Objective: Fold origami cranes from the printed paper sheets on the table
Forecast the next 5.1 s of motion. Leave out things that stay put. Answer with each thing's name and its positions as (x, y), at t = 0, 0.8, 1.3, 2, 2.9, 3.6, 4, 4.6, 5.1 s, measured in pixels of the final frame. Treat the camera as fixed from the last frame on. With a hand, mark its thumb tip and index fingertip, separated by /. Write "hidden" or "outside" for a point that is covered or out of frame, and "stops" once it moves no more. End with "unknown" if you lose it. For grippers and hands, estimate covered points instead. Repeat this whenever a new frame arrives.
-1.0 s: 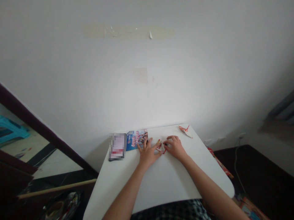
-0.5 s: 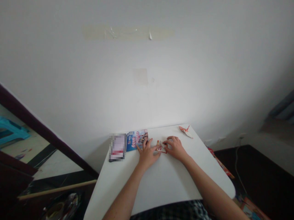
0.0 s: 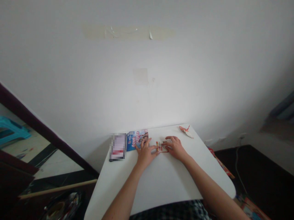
right hand: (166, 147)/(162, 145) (163, 152)/(165, 152) (163, 150)/(164, 151) (162, 149)/(162, 148) (161, 149)/(162, 149) (162, 148)/(162, 149) (162, 148)/(161, 149) stops

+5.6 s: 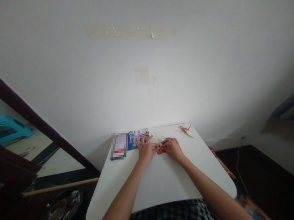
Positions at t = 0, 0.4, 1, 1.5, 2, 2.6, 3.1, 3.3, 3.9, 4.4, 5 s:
right hand: (162, 148)/(161, 149) (161, 149)/(162, 148) (161, 149)/(162, 148) (161, 149)/(162, 148) (160, 148)/(162, 148) (164, 150)/(162, 148) (168, 150)/(164, 147) (168, 149)/(164, 146) (166, 147)/(164, 144) stops

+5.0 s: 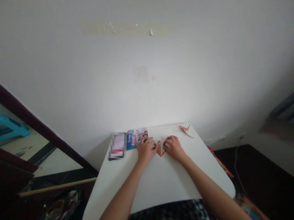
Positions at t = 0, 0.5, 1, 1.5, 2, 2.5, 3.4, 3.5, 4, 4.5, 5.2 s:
left hand: (157, 147)/(156, 147) (158, 150)/(156, 148) (160, 155)/(157, 146) (160, 156)/(157, 146) (156, 147)/(156, 146) (157, 147)/(156, 147) (160, 155)/(156, 147) (159, 153)/(156, 148) (159, 152)/(156, 147) stops
right hand: (164, 147)/(163, 145) (164, 147)/(164, 145) (164, 147)/(164, 145) (164, 147)/(164, 145) (165, 147)/(164, 145) (165, 147)/(164, 144) (165, 144)/(164, 144) (165, 144)/(163, 143) (163, 153)/(163, 143) (165, 150)/(163, 144) (163, 149)/(164, 147)

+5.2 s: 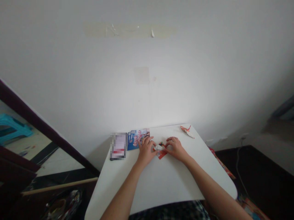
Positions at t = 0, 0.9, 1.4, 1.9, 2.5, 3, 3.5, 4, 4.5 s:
red printed folded paper: (161, 152) (165, 141) (161, 146) stops
left hand: (158, 152)/(156, 147) (157, 148)/(155, 141) (158, 149)/(158, 145) (159, 151)/(158, 146) (158, 152)/(158, 145) (159, 153)/(159, 145) (160, 155)/(160, 145) stops
right hand: (164, 149)/(165, 147) (169, 144)/(168, 145) (165, 149)/(161, 148) (164, 150)/(162, 148) (172, 149)/(163, 147) (168, 147)/(164, 146) (166, 146)/(166, 145) stops

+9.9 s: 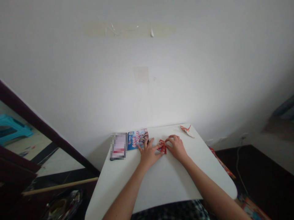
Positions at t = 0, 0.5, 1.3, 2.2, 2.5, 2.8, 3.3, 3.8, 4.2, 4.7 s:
left hand: (164, 153)/(162, 146) (163, 153)/(161, 146) (163, 153)/(162, 145) (164, 152)/(162, 147) (164, 151)/(163, 147) (164, 152)/(163, 148) (164, 150)/(162, 145) (161, 147)/(160, 142) stops
right hand: (166, 145)/(166, 142) (166, 147)/(165, 143) (166, 146)/(164, 142) (167, 145)/(167, 145) (167, 145)/(167, 145) (167, 144)/(167, 145) (167, 143)/(166, 142) (166, 148)/(163, 147) (166, 148)/(163, 147) (168, 144)/(166, 143)

